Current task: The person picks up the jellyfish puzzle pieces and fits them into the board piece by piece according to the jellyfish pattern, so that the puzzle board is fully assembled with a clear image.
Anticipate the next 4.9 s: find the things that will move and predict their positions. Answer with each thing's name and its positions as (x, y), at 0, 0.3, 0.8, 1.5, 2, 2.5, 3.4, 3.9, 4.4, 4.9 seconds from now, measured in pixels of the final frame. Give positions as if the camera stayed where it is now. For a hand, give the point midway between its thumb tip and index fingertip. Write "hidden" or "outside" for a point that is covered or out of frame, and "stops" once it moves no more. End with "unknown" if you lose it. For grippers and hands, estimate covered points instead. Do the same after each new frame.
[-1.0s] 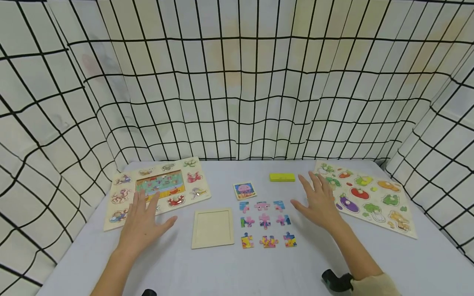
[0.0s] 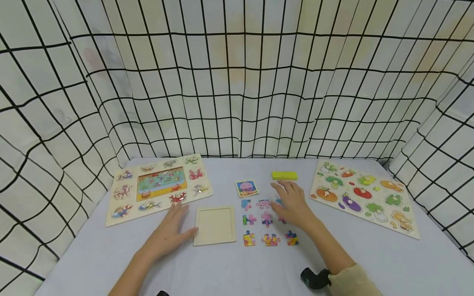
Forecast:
blue and pink corner jigsaw piece: (246, 204) (246, 204) (246, 204) (246, 204) (245, 205) (244, 204) (236, 207) (226, 209) (213, 210) (206, 212)
right hand: (262, 193) (254, 195) (240, 200) (235, 204) (234, 205) (233, 203) (227, 203) (217, 204) (205, 206) (197, 208)

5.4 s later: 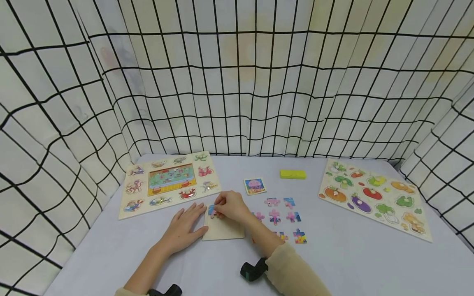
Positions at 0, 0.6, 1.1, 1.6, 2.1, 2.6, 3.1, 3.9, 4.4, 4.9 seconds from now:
right hand: (205, 206) (205, 206) (204, 208) (203, 213) (203, 212) (204, 209) (219, 200) (255, 195) (263, 200) (264, 201)

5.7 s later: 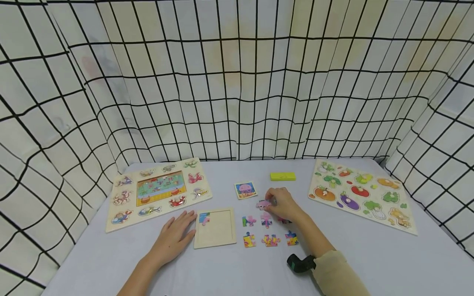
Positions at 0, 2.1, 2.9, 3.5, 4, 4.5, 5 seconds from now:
pink jellyfish face jigsaw piece: (264, 205) (234, 204) (216, 213) (212, 216) stops
right hand: (255, 204) (226, 201) (209, 208) (207, 212) (208, 210) (209, 210) (204, 216)

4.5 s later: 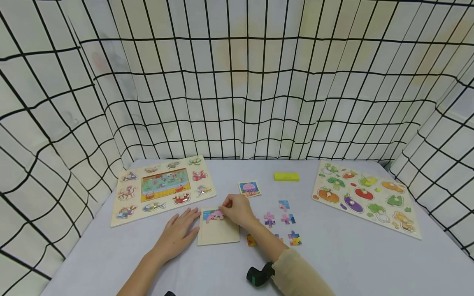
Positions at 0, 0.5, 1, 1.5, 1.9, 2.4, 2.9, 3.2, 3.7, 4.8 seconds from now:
right hand: (213, 208) (208, 214) (206, 216) (205, 216) (204, 215) (218, 204) (240, 197) (251, 197) (270, 198) (273, 203)

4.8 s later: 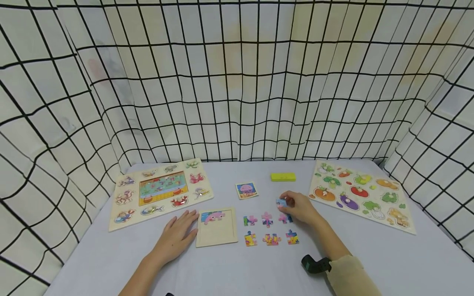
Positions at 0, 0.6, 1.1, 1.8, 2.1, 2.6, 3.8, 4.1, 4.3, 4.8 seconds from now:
blue corner jigsaw piece with pink tab: (281, 205) (281, 202) (273, 202) (257, 204) (248, 205) (235, 211) (226, 214) stops
right hand: (270, 203) (270, 199) (262, 198) (247, 200) (238, 203) (224, 207) (216, 212) stops

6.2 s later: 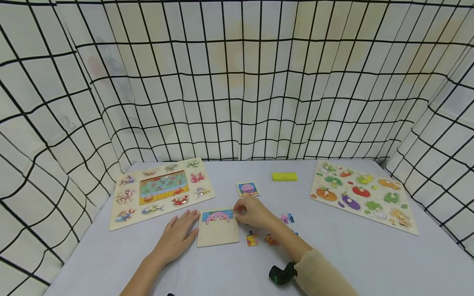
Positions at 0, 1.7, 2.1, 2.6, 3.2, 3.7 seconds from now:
green and pink edge jigsaw piece: hidden (252, 220) (248, 217) (230, 221) (216, 225) (209, 225)
right hand: (226, 214) (242, 219) (238, 215) (222, 214) (208, 219) (202, 219)

